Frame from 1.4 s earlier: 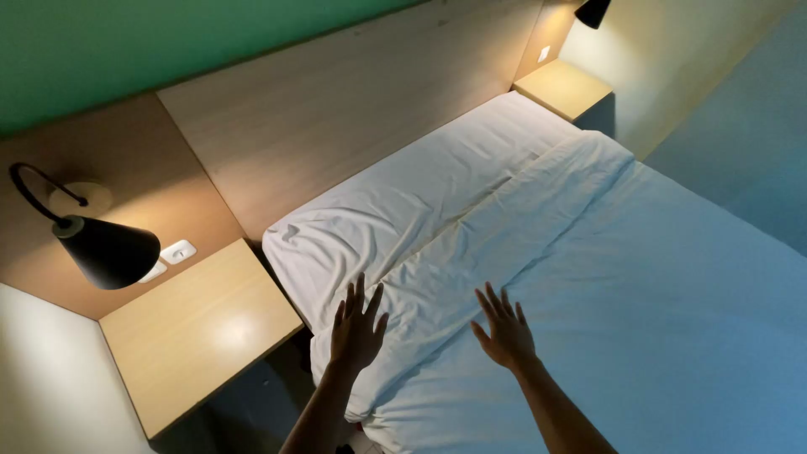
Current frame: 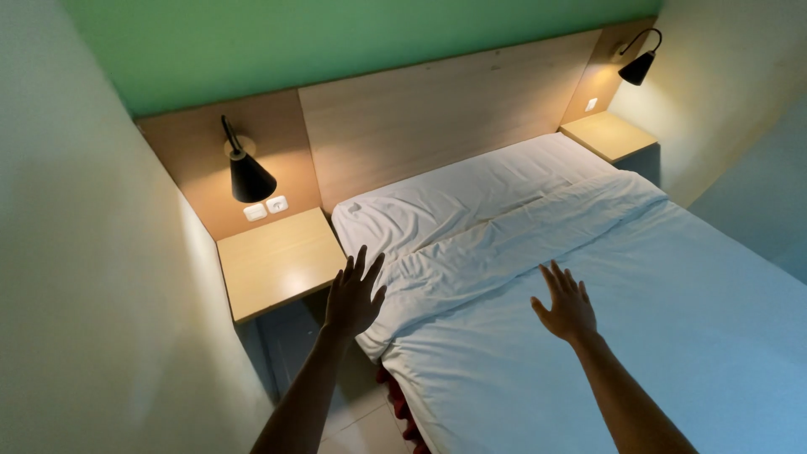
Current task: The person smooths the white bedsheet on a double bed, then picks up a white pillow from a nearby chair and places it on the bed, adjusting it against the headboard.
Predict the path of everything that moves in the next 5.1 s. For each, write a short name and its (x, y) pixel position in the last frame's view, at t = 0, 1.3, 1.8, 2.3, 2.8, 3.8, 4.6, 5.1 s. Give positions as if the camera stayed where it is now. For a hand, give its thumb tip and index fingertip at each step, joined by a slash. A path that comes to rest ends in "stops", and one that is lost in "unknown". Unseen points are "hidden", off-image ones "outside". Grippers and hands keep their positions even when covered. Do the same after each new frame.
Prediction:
left hand: (384, 289)/(381, 254) (419, 387)/(408, 350) outside outside outside outside outside outside
right hand: (533, 298)/(543, 263) (582, 360)/(582, 318) (654, 416)/(646, 368) (693, 453)/(686, 403) outside outside outside outside

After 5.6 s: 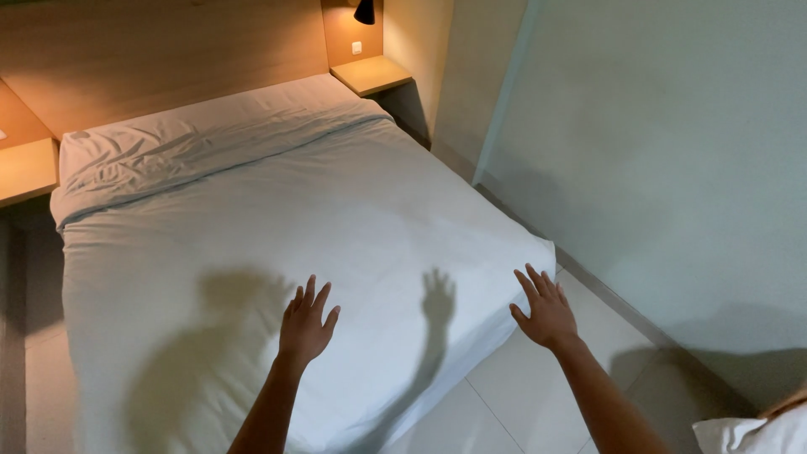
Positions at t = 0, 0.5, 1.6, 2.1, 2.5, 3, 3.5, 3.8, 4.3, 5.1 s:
white bedsheet: (288, 237) (288, 237) (288, 237) (288, 237) (316, 259) (312, 254) (315, 255) (315, 259) (310, 257) (310, 264)
left hand: (337, 309)/(326, 284) (357, 308)/(339, 286) (401, 368)/(385, 355) (427, 357)/(406, 339) (432, 374)/(415, 347) (414, 380)/(411, 361) (409, 380)/(409, 369) (414, 389)/(404, 371) (365, 410)/(359, 396) (375, 413)/(363, 403)
right hand: (512, 306)/(518, 271) (514, 280)/(513, 249) (474, 318)/(462, 293) (458, 344)/(446, 308) (451, 350)/(446, 319) (444, 352)/(437, 337) (443, 354)/(436, 342) (438, 365)/(434, 338) (406, 390)/(394, 375) (420, 395)/(408, 377)

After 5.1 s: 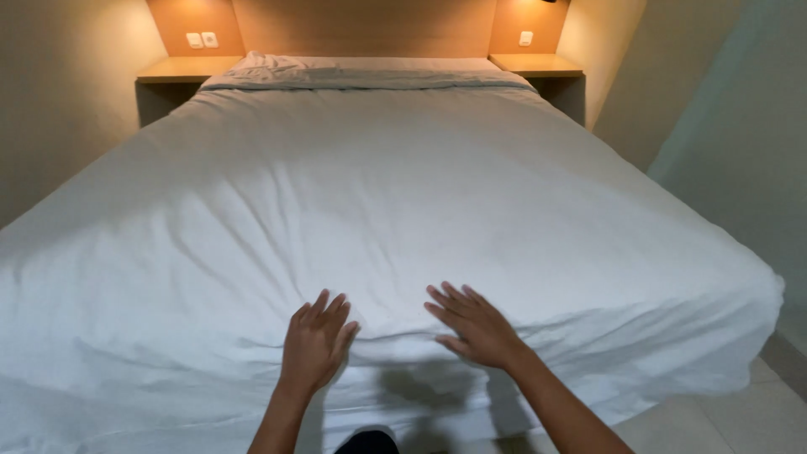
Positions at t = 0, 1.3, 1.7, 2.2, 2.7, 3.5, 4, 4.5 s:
white bedsheet: (376, 170) (447, 154) (419, 152) (425, 150) (463, 142) (486, 146) (468, 149) (468, 148)
left hand: (354, 324)/(347, 307) (596, 292)/(598, 272) (589, 296)/(589, 282) (597, 301)/(596, 293) (614, 299)/(610, 285) (710, 291)/(706, 255) (710, 275)/(703, 268) (675, 298)/(675, 253)
right hand: (437, 340)/(426, 302) (608, 306)/(609, 273) (628, 301)/(619, 273) (640, 310)/(624, 282) (650, 305)/(637, 277) (732, 282)/(743, 249) (743, 288)/(738, 265) (703, 298)/(727, 248)

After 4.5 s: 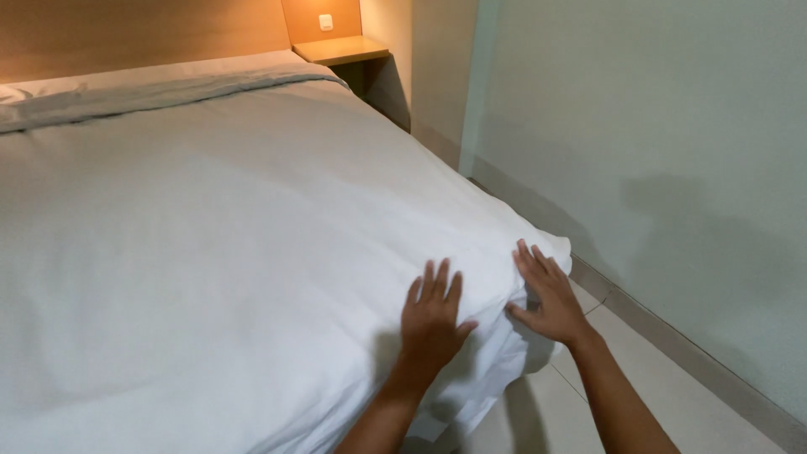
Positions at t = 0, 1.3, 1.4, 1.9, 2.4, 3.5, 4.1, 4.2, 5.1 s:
white bedsheet: (195, 199) (156, 185) stops
left hand: (474, 322)/(464, 274) (367, 305)/(356, 269) (367, 298)/(355, 266) (327, 263)/(312, 235) (141, 191)/(130, 156) outside unknown
right hand: (505, 308)/(514, 251) (397, 278)/(402, 239) (392, 268)/(399, 229) (372, 219)/(374, 180) (319, 151)/(330, 103) outside outside outside outside

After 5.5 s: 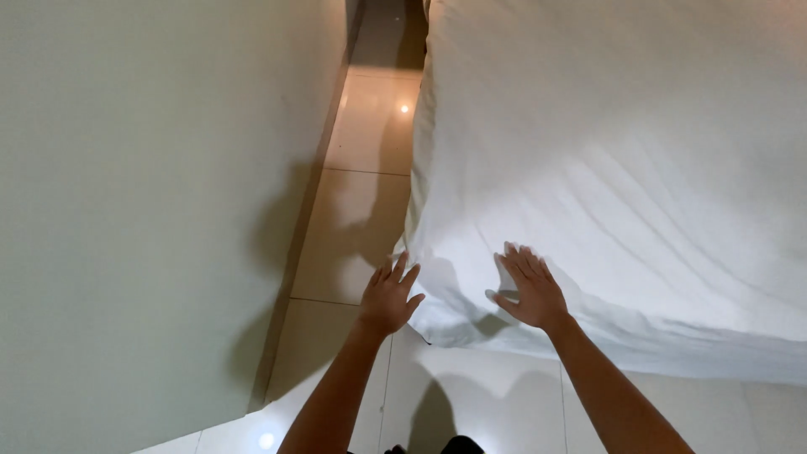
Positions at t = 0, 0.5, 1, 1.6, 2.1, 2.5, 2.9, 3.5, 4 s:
white bedsheet: (668, 69) (635, 181) (598, 208) (598, 214) (596, 227) (620, 219) (632, 227) (653, 118) (653, 118)
left hand: (421, 297)/(416, 267) (427, 297)/(433, 252) (413, 273)/(419, 260) (404, 278)/(407, 265) (451, 307)/(452, 274) (449, 292)/(465, 279) (470, 309)/(470, 289) (501, 316)/(495, 266) (502, 315)/(501, 264)
right hand: (492, 296)/(501, 253) (469, 302)/(488, 260) (457, 293)/(457, 270) (448, 305)/(448, 281) (471, 312)/(480, 279) (542, 308)/(543, 287) (533, 317)/(547, 297) (524, 301)/(543, 280) (523, 292)/(532, 271)

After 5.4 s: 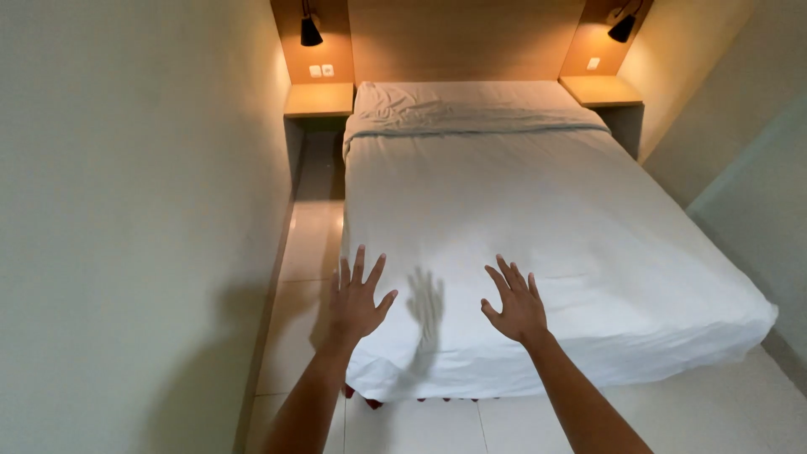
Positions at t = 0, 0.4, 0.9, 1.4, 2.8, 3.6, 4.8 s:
left hand: (395, 292)/(381, 254) (371, 301)/(357, 261) (358, 303)/(345, 261) (350, 298)/(335, 258) (301, 189)/(287, 165) (290, 135)/(280, 116) (309, 85)/(307, 73)
right hand: (485, 302)/(489, 267) (493, 310)/(503, 269) (502, 321)/(513, 280) (497, 314)/(509, 273) (421, 197)/(431, 170) (396, 157)/(406, 134) (391, 110)/(402, 94)

